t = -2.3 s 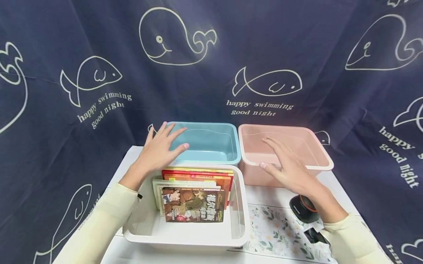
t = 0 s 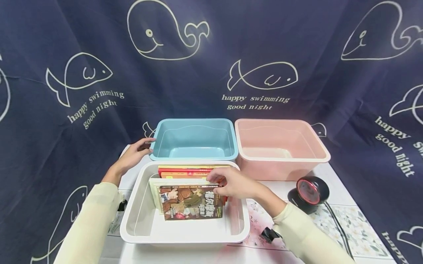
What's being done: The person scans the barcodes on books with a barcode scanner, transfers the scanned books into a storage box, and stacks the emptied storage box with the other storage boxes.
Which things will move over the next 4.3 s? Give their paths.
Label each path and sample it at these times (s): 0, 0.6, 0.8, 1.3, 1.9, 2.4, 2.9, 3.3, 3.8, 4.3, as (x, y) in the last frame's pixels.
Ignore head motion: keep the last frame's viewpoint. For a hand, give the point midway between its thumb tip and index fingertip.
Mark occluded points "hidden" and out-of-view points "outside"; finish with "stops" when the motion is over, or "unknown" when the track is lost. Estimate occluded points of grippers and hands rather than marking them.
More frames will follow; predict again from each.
dark brown illustrated book: (191, 203) (192, 204) (192, 205) (191, 207) (188, 201) (191, 170) (193, 132) (192, 128) (197, 133) (198, 135)
right hand: (215, 187) (211, 192) (210, 194) (209, 194) (207, 186) (213, 156) (215, 119) (211, 116) (214, 122) (214, 127)

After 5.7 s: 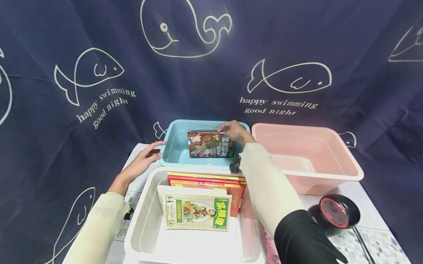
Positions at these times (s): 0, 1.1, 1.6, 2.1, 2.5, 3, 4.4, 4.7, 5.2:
dark brown illustrated book: (211, 144) (218, 153) stops
cream book with green and yellow title: (198, 212) (198, 212) (198, 212) (198, 212) (198, 212) (198, 212) (194, 220) (193, 220) (190, 212)
right hand: (226, 135) (227, 124) (221, 129) (226, 169) (228, 191) (231, 196) (219, 210) (217, 208) (217, 193)

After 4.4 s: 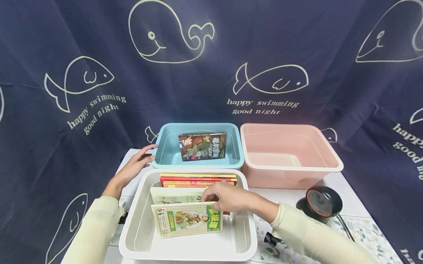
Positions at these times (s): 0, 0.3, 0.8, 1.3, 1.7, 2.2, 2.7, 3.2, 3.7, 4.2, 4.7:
cream book with green and yellow title: (188, 219) (187, 219) (184, 211) (189, 166) (195, 145) (200, 132) (201, 138) (202, 141) (204, 143) (200, 147) (201, 148)
right hand: (211, 207) (209, 204) (209, 190) (221, 151) (227, 131) (224, 120) (223, 127) (223, 130) (222, 131) (218, 136) (220, 139)

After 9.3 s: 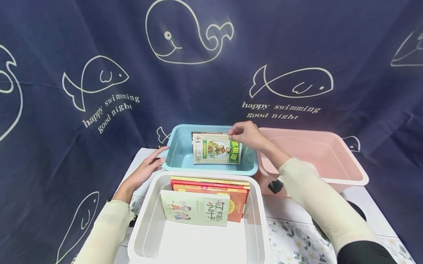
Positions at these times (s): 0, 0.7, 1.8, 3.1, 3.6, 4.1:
pale mint book with cartoon children: (196, 208) (196, 208) (190, 219) (194, 202) (205, 172) (217, 155)
right hand: (233, 137) (235, 188) (222, 221) (227, 192) (243, 163) (259, 147)

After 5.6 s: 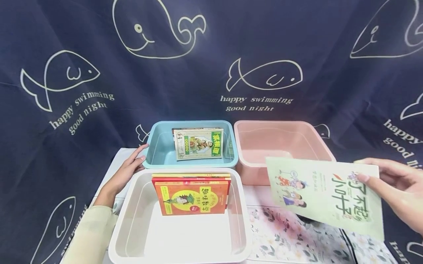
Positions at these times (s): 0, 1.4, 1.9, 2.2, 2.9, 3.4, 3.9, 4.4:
pale mint book with cartoon children: (324, 194) (319, 186) (260, 141) (223, 126) (195, 131) (198, 141) (197, 143) (195, 147)
right hand: (363, 170) (357, 157) (298, 117) (258, 106) (218, 116) (216, 127) (215, 129) (219, 138)

